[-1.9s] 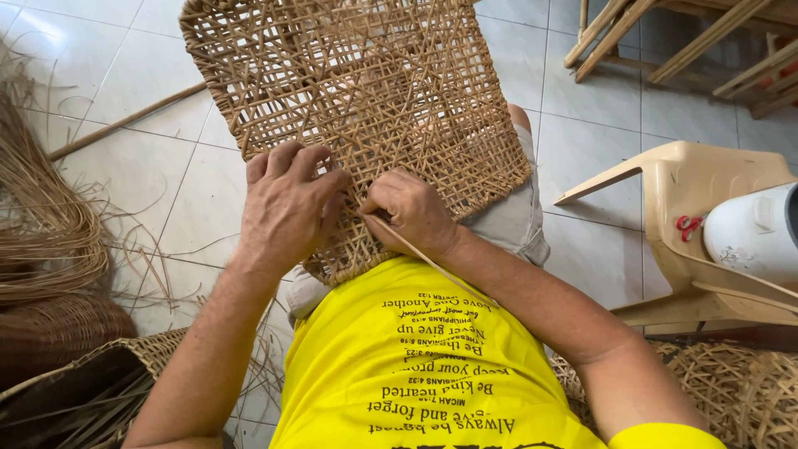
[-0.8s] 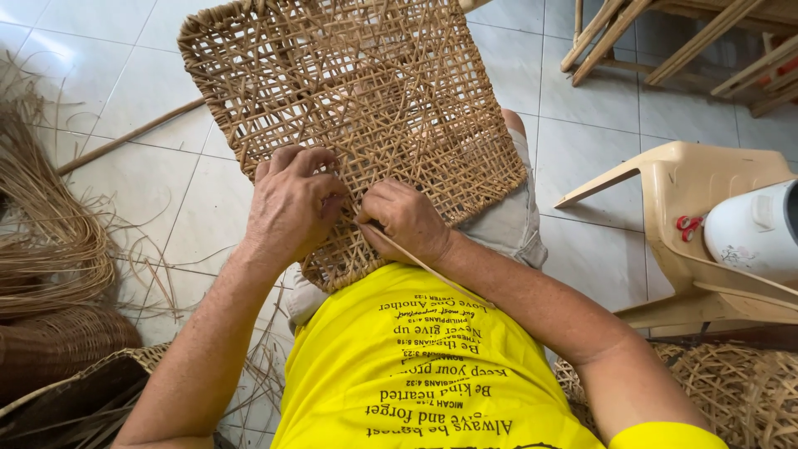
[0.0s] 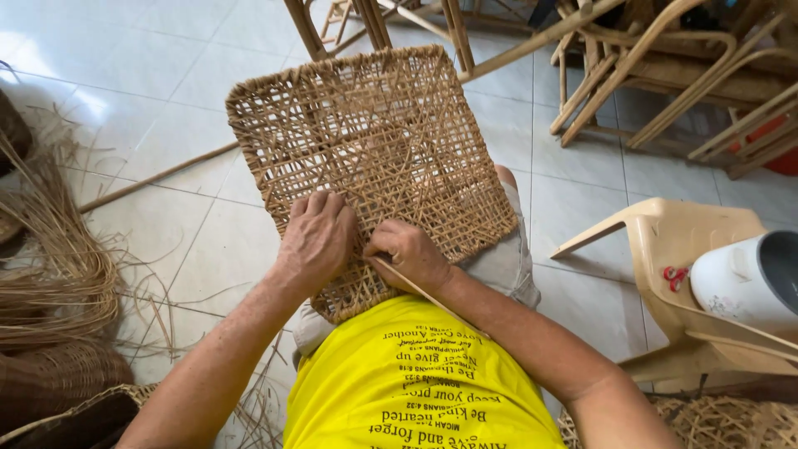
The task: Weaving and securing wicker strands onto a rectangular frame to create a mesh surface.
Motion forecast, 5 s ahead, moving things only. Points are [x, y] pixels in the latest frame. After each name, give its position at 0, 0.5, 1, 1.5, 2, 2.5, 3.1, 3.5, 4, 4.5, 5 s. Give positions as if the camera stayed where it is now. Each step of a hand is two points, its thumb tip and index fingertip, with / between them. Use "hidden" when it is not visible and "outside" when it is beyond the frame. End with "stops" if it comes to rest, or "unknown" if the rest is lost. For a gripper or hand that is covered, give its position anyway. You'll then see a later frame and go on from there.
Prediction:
long thin wicker strand: [421, 291] [419, 288] [422, 289] [419, 288] [415, 290] [412, 284] [411, 283] [401, 273] [225, 158] [343, 230] [332, 221]
left hand: [336, 223]/[338, 227] [343, 224]/[342, 222] [347, 226]/[344, 223] [343, 223]/[341, 226] [337, 219]/[338, 224] [330, 220]/[326, 219] [351, 229]/[339, 229] [325, 208]/[321, 208] [147, 127]/[150, 131] [317, 221]/[341, 191] [314, 202]/[302, 209]

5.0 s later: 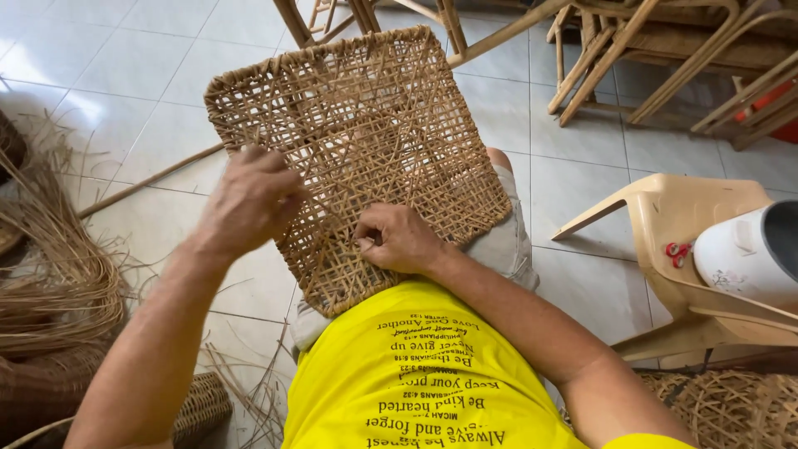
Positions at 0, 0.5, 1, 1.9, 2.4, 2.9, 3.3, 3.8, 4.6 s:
long thin wicker strand: [318, 212] [228, 179] [233, 181] [219, 183] [190, 175] [178, 177] [205, 189] [226, 172] [225, 131]
left hand: [297, 193]/[285, 202] [151, 140]/[111, 120] [312, 211]/[293, 207] [301, 206]/[280, 210] [284, 184]/[259, 189] [272, 192]/[250, 194] [173, 167]/[133, 176] [199, 179]/[153, 174] [295, 178]/[286, 177]

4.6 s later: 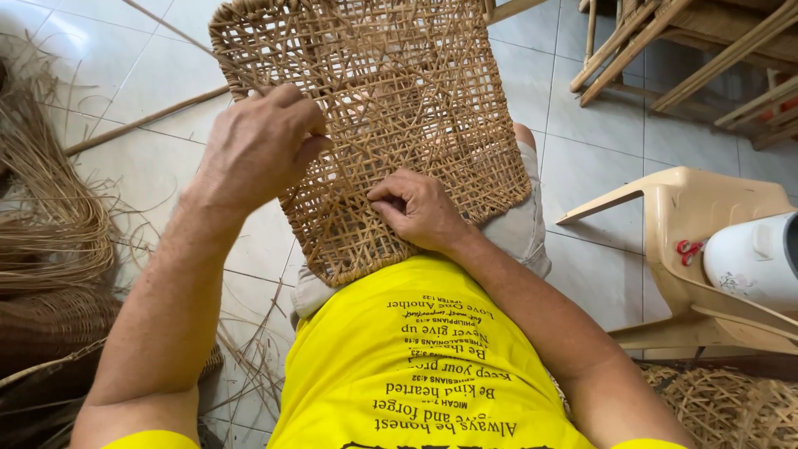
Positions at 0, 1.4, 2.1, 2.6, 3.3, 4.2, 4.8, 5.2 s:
square woven wicker panel: [372, 117] [376, 118] [373, 117] [367, 121] [358, 119] [359, 120] [354, 122] [361, 117]
long thin wicker strand: [243, 77] [206, 113] [307, 153] [342, 131] [434, 157] [462, 192] [449, 189] [464, 202]
left hand: [314, 139]/[306, 137] [293, 153]/[280, 148] [296, 138]/[253, 121] [228, 91]/[221, 95] [321, 125]/[315, 134] [263, 130]/[312, 122] [270, 140]/[307, 111] [369, 228]/[386, 187]
right hand: [380, 207]/[374, 202] [375, 198]/[374, 189] [355, 191]/[335, 150] [437, 163]/[406, 181] [392, 165]/[389, 149] [377, 171]/[362, 169] [367, 155]/[345, 145] [397, 158]/[382, 160]

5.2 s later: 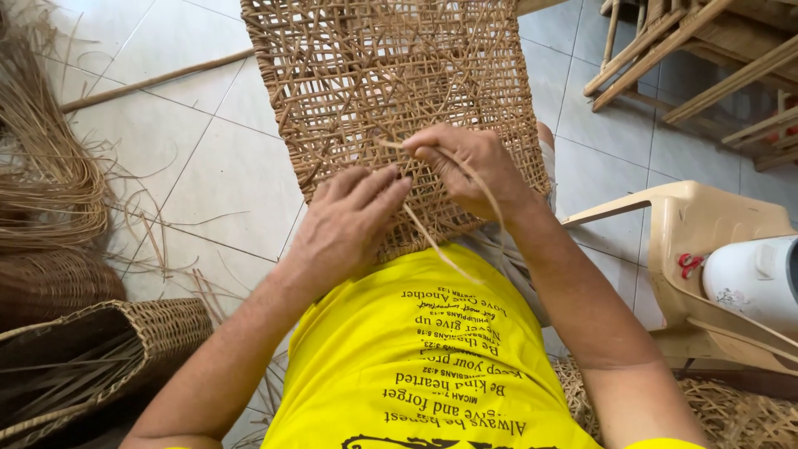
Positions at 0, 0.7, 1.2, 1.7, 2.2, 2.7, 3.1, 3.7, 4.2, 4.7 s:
long thin wicker strand: [489, 200] [436, 231] [479, 230] [474, 235] [451, 145] [493, 184] [489, 206] [454, 244] [441, 253] [464, 229]
left hand: [386, 216]/[409, 177] [390, 246]/[418, 220] [385, 230]/[403, 201] [330, 160]/[355, 154] [329, 138]/[345, 132] [343, 145]/[356, 142] [390, 220]/[396, 197] [411, 251]/[413, 245] [417, 258]/[417, 251] [418, 259]/[417, 249]
right hand: [426, 148]/[409, 149] [389, 159]/[388, 168] [410, 150]/[395, 159] [410, 192]/[398, 204] [402, 142]/[386, 122] [399, 148]/[386, 134] [415, 149]/[406, 144] [396, 195]/[386, 175] [392, 202]/[373, 190] [390, 179]/[381, 167]

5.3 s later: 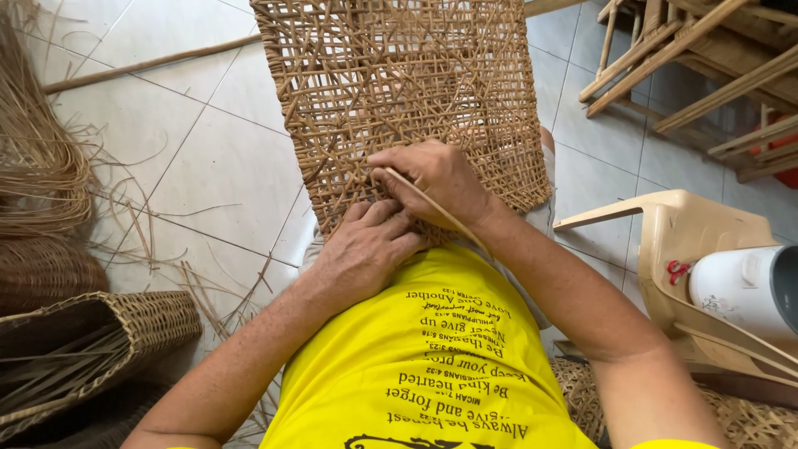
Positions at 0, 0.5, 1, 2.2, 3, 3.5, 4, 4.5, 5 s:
long thin wicker strand: [464, 229] [473, 206] [476, 205] [449, 165] [396, 144] [376, 130] [348, 135] [337, 217] [410, 261]
left hand: [419, 257]/[415, 244] [418, 253]/[415, 242] [413, 248]/[421, 241] [366, 184]/[360, 162] [354, 188]/[350, 168] [367, 219]/[360, 167] [367, 216]/[362, 167] [340, 158]/[350, 136] [367, 170]/[373, 146]
right hand: [384, 169]/[374, 164] [398, 156]/[386, 150] [397, 154]/[387, 151] [401, 154]/[395, 153] [400, 156]/[395, 157] [401, 157]/[394, 155] [400, 158]/[393, 155] [426, 133]/[415, 124] [411, 138]/[400, 124]

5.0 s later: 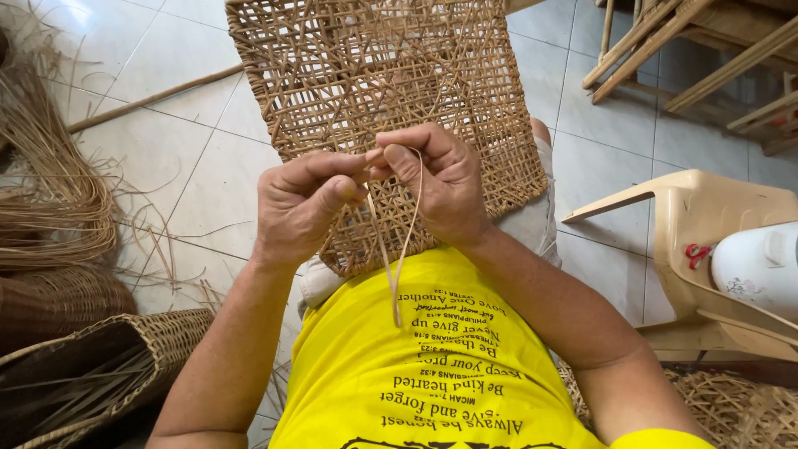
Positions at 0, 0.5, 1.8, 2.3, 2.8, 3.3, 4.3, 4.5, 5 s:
long thin wicker strand: [401, 268] [415, 269] [489, 249] [495, 248] [490, 246] [491, 221] [472, 218] [460, 224] [468, 220]
left hand: [352, 183]/[357, 159] [350, 177]/[347, 157] [341, 189]/[358, 165] [361, 197]/[355, 178] [350, 175]/[354, 176] [398, 239]/[407, 213] [400, 249]/[410, 235] stops
right hand: [390, 149]/[378, 137] [387, 155]/[377, 143] [412, 185]/[401, 173] [407, 191]/[395, 180] [399, 204]/[389, 196] [414, 176]/[407, 172] [391, 175]/[381, 169] [388, 180]/[379, 176] [386, 172]/[375, 166]

